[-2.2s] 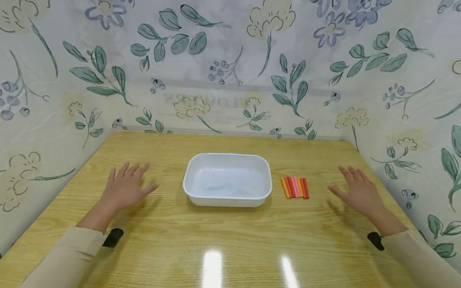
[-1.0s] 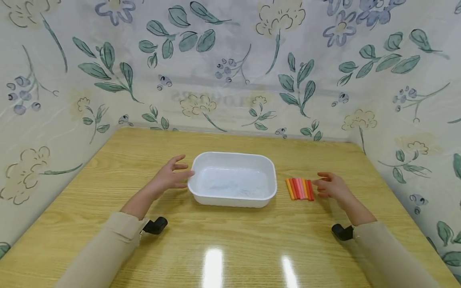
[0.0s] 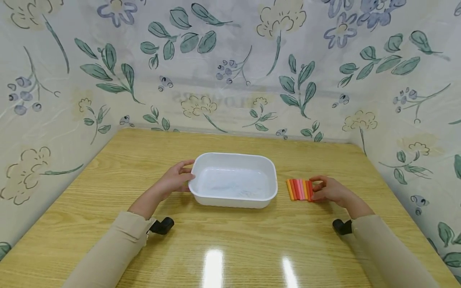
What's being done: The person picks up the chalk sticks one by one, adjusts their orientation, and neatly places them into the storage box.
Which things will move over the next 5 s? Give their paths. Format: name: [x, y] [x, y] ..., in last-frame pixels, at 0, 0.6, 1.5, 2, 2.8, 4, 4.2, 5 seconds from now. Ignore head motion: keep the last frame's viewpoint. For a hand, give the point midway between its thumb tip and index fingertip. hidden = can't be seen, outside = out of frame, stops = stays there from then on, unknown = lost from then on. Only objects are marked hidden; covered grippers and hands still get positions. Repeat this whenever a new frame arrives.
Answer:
red chalk stick: [311, 190] [311, 182] [295, 171] [283, 163] [259, 155] [219, 156] [216, 161] [212, 174]
right hand: [297, 187] [297, 179] [283, 167] [271, 157] [247, 150] [208, 155] [205, 160] [200, 174]

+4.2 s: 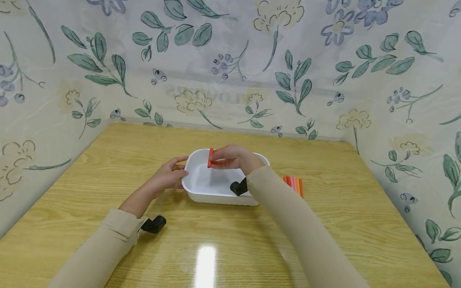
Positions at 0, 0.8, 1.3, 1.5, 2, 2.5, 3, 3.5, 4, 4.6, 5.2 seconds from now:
red chalk stick: [210, 158] [206, 170] [205, 173] [202, 176] [198, 176] stops
right hand: [199, 156] [193, 170] [192, 174] [192, 175] [191, 166] [199, 152] [217, 147] [245, 152] [265, 158] [274, 169] [287, 174]

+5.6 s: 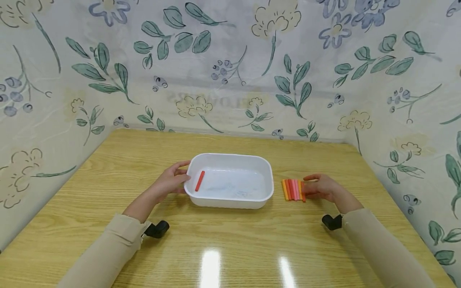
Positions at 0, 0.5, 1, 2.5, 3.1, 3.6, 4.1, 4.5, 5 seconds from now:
orange chalk stick: [303, 191] [304, 190] [303, 183] [272, 151] [251, 145] [234, 146] [215, 154] [210, 166] [207, 175]
right hand: [289, 183] [289, 186] [290, 175] [260, 145] [239, 140] [221, 145] [204, 152] [197, 165] [196, 175]

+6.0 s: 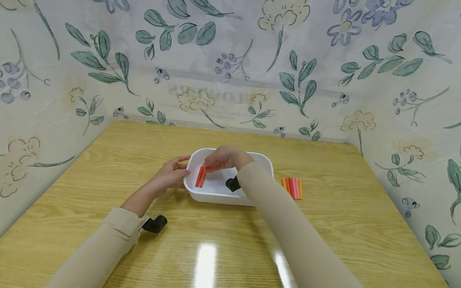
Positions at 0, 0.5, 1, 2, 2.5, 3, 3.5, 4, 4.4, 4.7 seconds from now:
yellow chalk stick: [300, 189] [300, 189] [300, 189] [300, 189] [300, 189] [300, 189] [302, 187] [303, 183] [297, 178] [292, 172]
right hand: [193, 164] [204, 144] [231, 143] [276, 160] [285, 173] [288, 180] [286, 184] [288, 176] [285, 170] [280, 165]

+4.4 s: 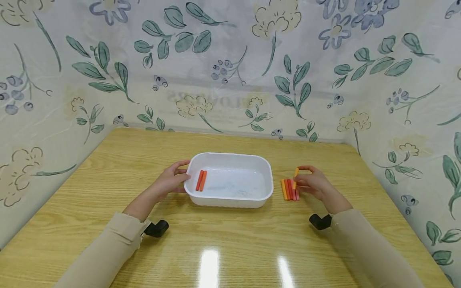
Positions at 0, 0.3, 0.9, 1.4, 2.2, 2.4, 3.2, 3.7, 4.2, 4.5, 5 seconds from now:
yellow chalk stick: [295, 178] [290, 173] [274, 159] [254, 152] [227, 149] [221, 151] [209, 164] [208, 177] stops
right hand: [284, 172] [279, 167] [263, 154] [244, 148] [216, 145] [209, 149] [198, 163] [196, 176] [198, 177] [197, 165] [201, 152]

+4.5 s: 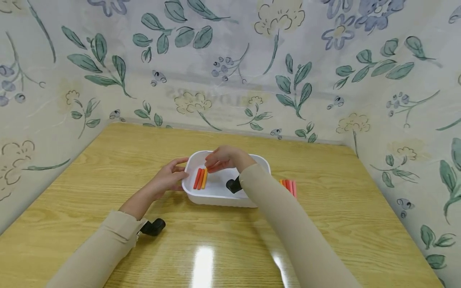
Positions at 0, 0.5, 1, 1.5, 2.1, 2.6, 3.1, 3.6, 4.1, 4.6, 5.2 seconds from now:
pink chalk stick: [295, 189] [295, 189] [295, 189] [295, 189] [295, 189] [295, 189] [295, 189] [296, 191] [296, 186] [295, 177] [285, 166]
right hand: [194, 163] [199, 150] [220, 148] [245, 151] [270, 160] [278, 169] [282, 177] [280, 185] [281, 179] [283, 170] [272, 161]

